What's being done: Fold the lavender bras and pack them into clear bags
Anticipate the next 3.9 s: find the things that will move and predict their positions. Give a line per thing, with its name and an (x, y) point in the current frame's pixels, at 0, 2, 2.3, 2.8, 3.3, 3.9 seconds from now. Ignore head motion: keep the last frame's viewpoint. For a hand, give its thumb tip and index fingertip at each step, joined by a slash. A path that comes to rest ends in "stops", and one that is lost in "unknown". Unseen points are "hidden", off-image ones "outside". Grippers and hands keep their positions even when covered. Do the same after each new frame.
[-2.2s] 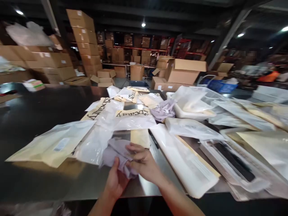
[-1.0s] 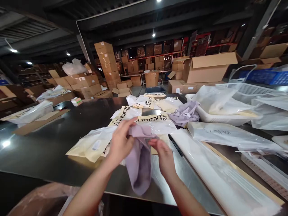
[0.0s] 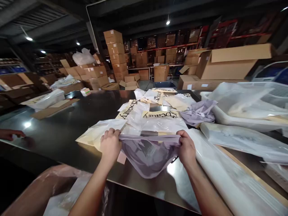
lavender bra: (150, 153) (162, 129) (157, 146) (155, 158) (155, 163) (157, 170)
left hand: (114, 138)/(119, 133) (131, 107)/(136, 102) (125, 145)/(128, 137) (125, 162)/(117, 152) (133, 170)/(123, 155) (170, 194)/(181, 187)
right hand: (178, 137)/(176, 138) (183, 191)/(165, 168) (212, 162)/(202, 151) (181, 169)/(187, 161) (186, 173)/(189, 161) (200, 169)/(199, 170)

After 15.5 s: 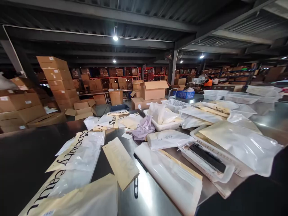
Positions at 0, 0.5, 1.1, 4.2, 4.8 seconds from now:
clear and cream bag with beauty lettering: hidden hidden (100, 209) outside outside
lavender bra with white tag: hidden hidden hidden (105, 199) (110, 193)

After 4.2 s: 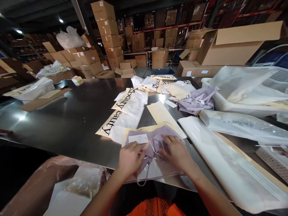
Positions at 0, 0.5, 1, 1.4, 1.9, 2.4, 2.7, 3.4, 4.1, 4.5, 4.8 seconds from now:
lavender bra with white tag: (153, 146) (159, 145) (157, 144) (152, 146) stops
clear plastic bra cup insert: hidden (154, 148) (156, 145) (181, 160) (220, 142) (197, 135) (185, 129) (162, 118) stops
left hand: (143, 152)/(141, 154) (128, 133)/(129, 135) (104, 131)/(104, 134) (102, 131)/(97, 130) (97, 132)/(96, 131) (106, 136)/(103, 135) (135, 145)/(134, 144) (139, 139)/(138, 143) (117, 154)/(114, 153) (107, 148)/(108, 151) (106, 145)/(107, 152)
right hand: (162, 148)/(160, 142) (216, 126)/(217, 125) (182, 139)/(182, 129) (186, 155)/(180, 151) (234, 142)/(242, 137) (210, 137)/(215, 132) (174, 144)/(174, 136) (150, 150)/(151, 155) (197, 136)/(197, 137) (162, 135)/(162, 135) (150, 153)/(150, 154)

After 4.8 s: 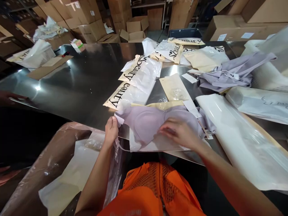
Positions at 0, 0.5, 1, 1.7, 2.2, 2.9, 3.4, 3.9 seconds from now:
left hand: (115, 117)/(116, 123) (138, 137)/(134, 141) (155, 137)/(151, 145) (153, 143)/(148, 150) (153, 139)/(148, 147) (153, 142)/(148, 150) (151, 140)/(145, 147) (149, 139)/(141, 150)
right hand: (163, 129)/(161, 130) (160, 140)/(157, 139) (149, 135)/(146, 134) (151, 127)/(151, 129) (153, 131)/(152, 131) (153, 131)/(153, 135) (153, 132)/(152, 135) (172, 149)/(165, 144)

